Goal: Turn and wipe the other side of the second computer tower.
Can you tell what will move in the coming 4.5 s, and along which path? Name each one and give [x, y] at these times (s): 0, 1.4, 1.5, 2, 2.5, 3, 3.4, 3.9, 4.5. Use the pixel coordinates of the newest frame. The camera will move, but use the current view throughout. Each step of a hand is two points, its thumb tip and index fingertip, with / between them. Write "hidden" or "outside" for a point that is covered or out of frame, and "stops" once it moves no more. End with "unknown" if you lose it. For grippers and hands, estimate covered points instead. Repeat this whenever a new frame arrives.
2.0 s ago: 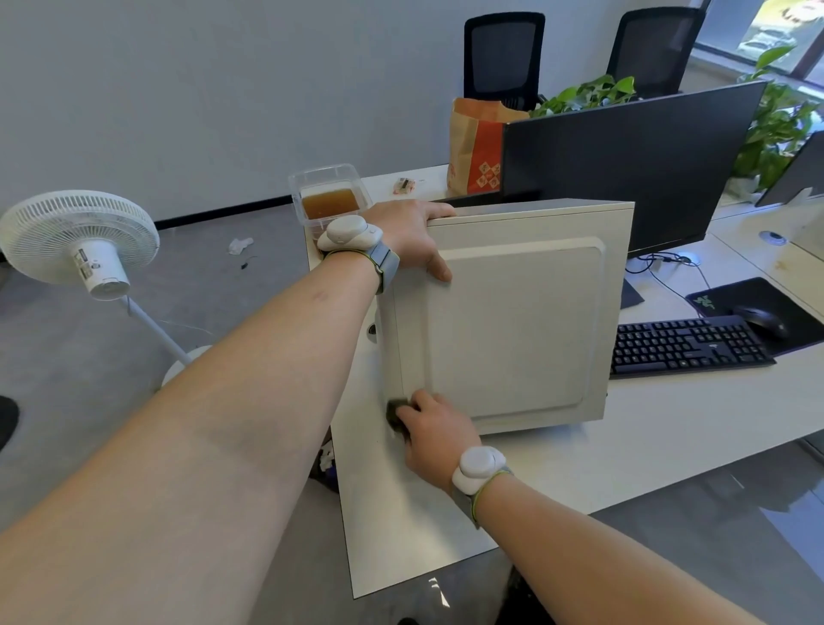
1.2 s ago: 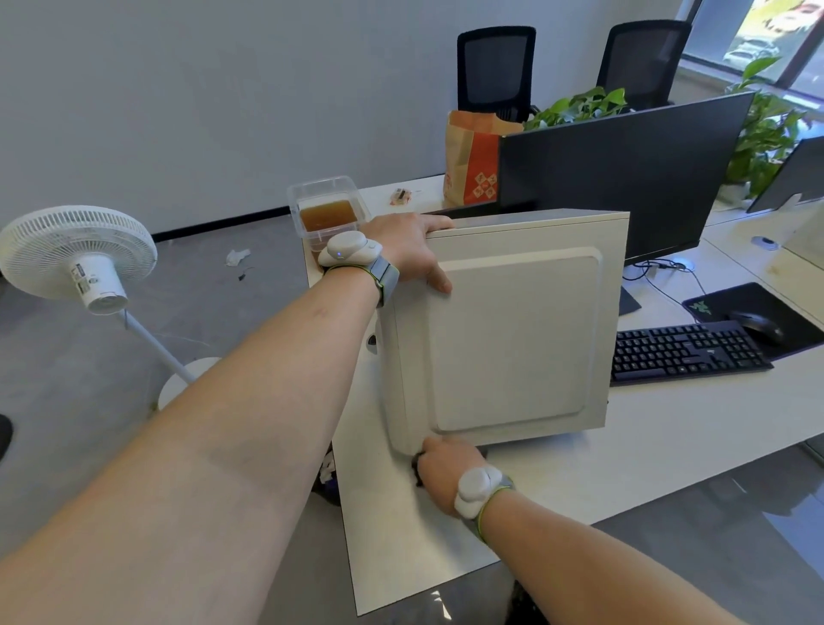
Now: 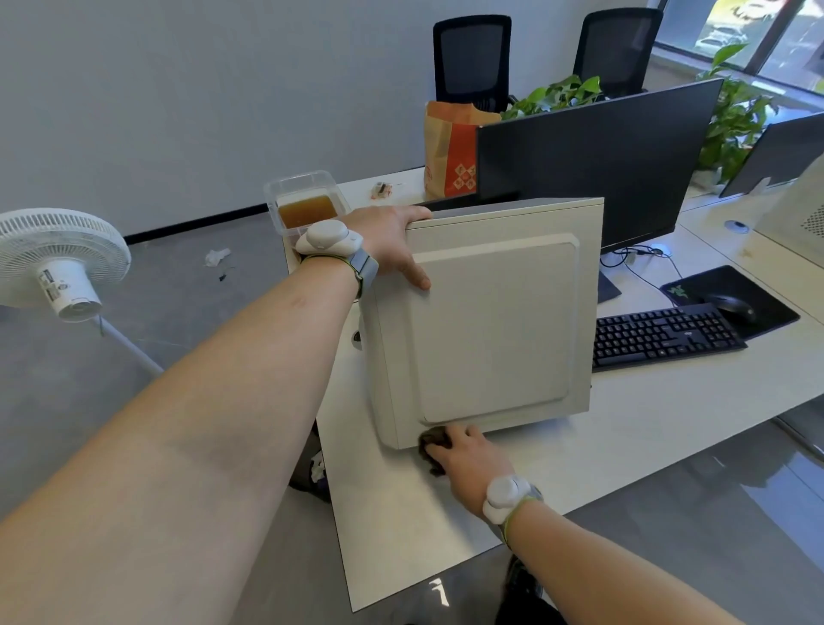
white computer tower: [483, 320] [486, 326] [486, 327] [489, 327] [490, 328] [485, 334] [492, 345] [503, 352] [522, 347]
dark brown rag: [435, 448] [496, 432] [546, 409] [478, 428] [541, 379] [587, 241] [563, 288] [570, 313] [586, 324]
left hand: [435, 283]/[431, 211] [441, 287]/[436, 217] [438, 285]/[434, 215] [442, 289]/[436, 216] [442, 292]/[436, 215] [457, 255]/[437, 226] [452, 254]/[431, 241] [469, 272]/[442, 247] [487, 294]/[427, 283]
right hand: [459, 463]/[429, 442] [506, 422]/[521, 411] [546, 404]/[563, 388] [461, 437]/[481, 432] [576, 351]/[578, 353] [573, 260]/[595, 239] [503, 270]/[571, 288] [508, 301]/[580, 311] [532, 326]/[596, 318]

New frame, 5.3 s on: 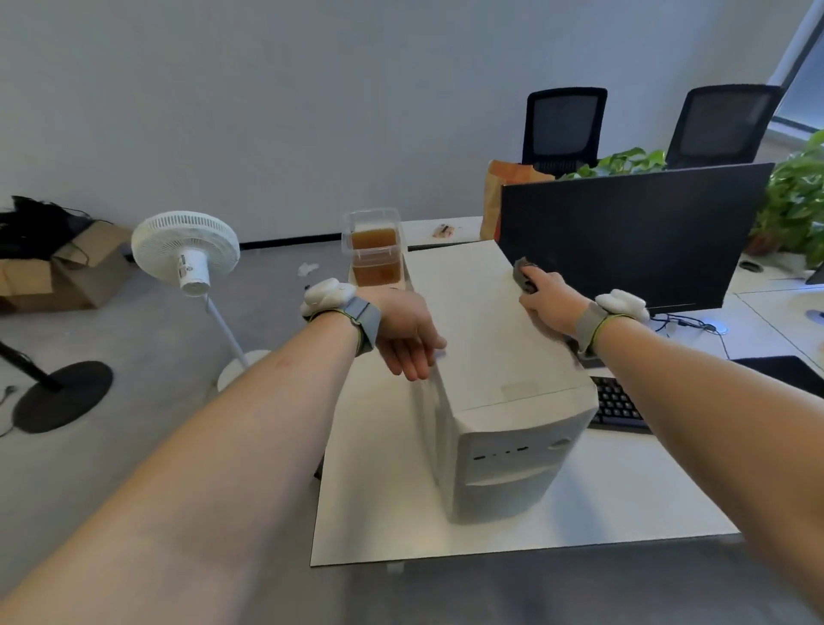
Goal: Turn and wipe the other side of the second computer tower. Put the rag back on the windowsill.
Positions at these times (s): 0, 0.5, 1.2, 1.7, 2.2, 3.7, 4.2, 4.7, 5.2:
dark brown rag: [524, 274] [545, 298] [579, 338] [759, 420] outside hidden outside outside hidden
left hand: [437, 343]/[421, 361] [427, 315]/[413, 322] [470, 290]/[467, 292] [677, 371]/[669, 376] outside outside outside outside unknown
right hand: [520, 295]/[524, 269] [538, 300]/[539, 317] [570, 291]/[563, 303] [785, 343]/[792, 390] outside unknown

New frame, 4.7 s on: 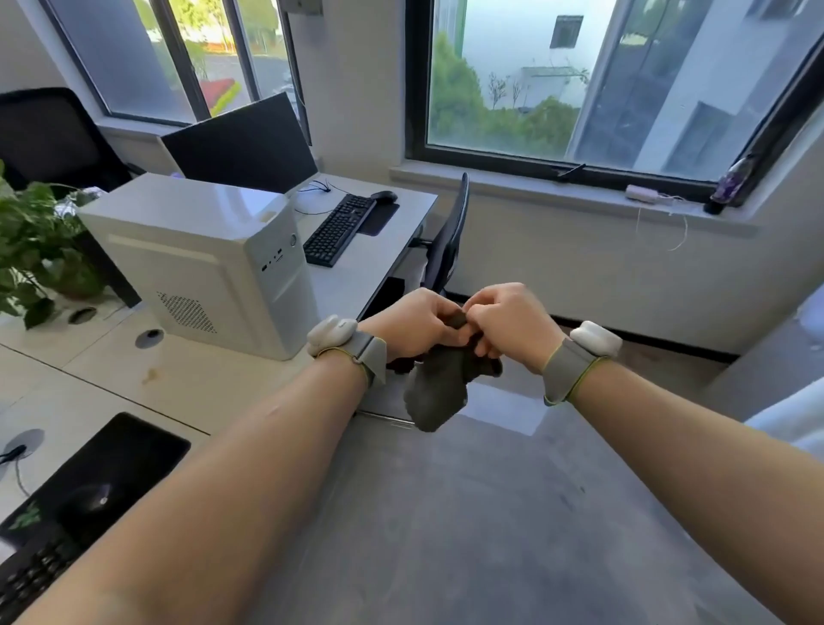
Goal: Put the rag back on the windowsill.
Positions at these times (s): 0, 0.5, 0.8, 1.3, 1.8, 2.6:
dark brown rag: [442, 378] [516, 258] [553, 255] [566, 210] [547, 192] [535, 156]
left hand: [466, 339]/[472, 339] [493, 214]/[503, 207] [545, 226]/[536, 224] [541, 206]/[558, 189] [544, 172]/[529, 164] [519, 153]/[518, 148]
right hand: [475, 311]/[463, 312] [553, 217]/[545, 217] [553, 222]/[543, 230] [586, 201]/[582, 191] [562, 171]/[570, 165] [547, 155]/[550, 153]

